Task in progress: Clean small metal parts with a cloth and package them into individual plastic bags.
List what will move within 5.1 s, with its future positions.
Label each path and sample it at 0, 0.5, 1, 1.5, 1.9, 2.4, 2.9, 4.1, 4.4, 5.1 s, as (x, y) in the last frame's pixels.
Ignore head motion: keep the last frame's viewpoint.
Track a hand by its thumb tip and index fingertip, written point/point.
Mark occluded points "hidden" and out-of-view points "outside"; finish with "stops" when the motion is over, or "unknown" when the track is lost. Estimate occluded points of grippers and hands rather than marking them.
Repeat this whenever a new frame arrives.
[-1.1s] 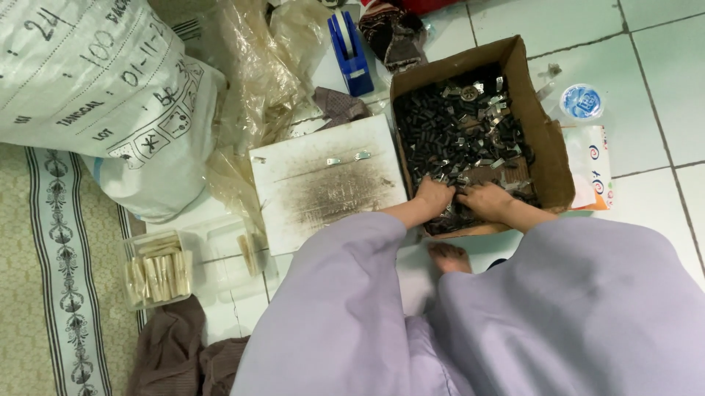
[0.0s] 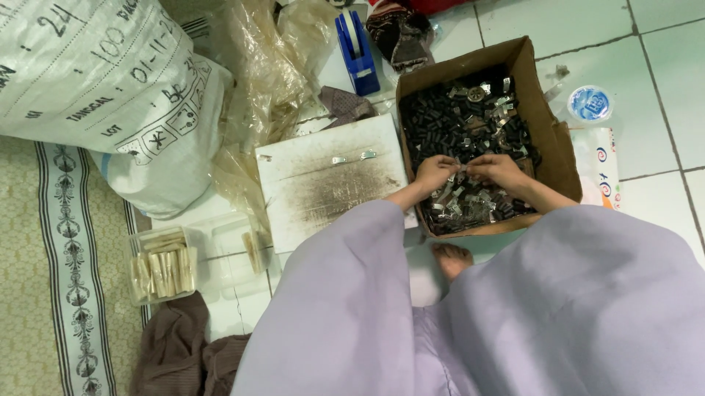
small silver metal clip: (462, 167) (466, 165) (465, 161) (462, 165) (471, 164) (458, 153) (380, 143) (312, 164) (315, 163) (319, 152)
left hand: (462, 167)/(456, 161) (462, 165)/(461, 158) (458, 157)/(458, 157) (461, 159)/(459, 155) (474, 176)/(469, 170) (458, 151)/(455, 152) (380, 145)/(374, 140) (307, 169)/(302, 159) (310, 171)/(307, 162) (314, 165)/(310, 147)
right hand: (465, 168)/(468, 163) (478, 153)/(477, 149) (468, 160)/(470, 152) (466, 164)/(468, 161) (470, 156)/(471, 157) (456, 146)/(456, 145) (383, 143)/(381, 136) (340, 167)/(343, 152) (343, 165)/(346, 155) (345, 150)/(347, 141)

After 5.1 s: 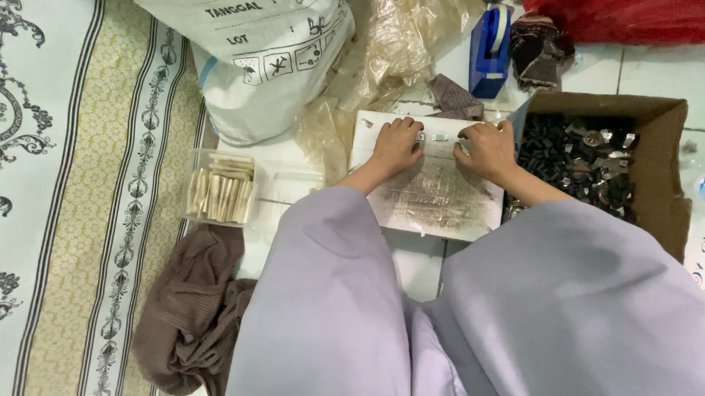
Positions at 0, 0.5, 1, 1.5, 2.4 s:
small silver metal clip: hidden (471, 155) (464, 141) (462, 144) (458, 149)
left hand: (418, 147)/(421, 128) (440, 139)/(442, 131) (442, 142)/(443, 131) (477, 156)/(484, 140) (519, 254)/(521, 246)
right hand: (457, 144)/(461, 135) (477, 161)/(480, 150) (471, 145)/(475, 137) (514, 158)/(523, 146) (542, 266)/(544, 247)

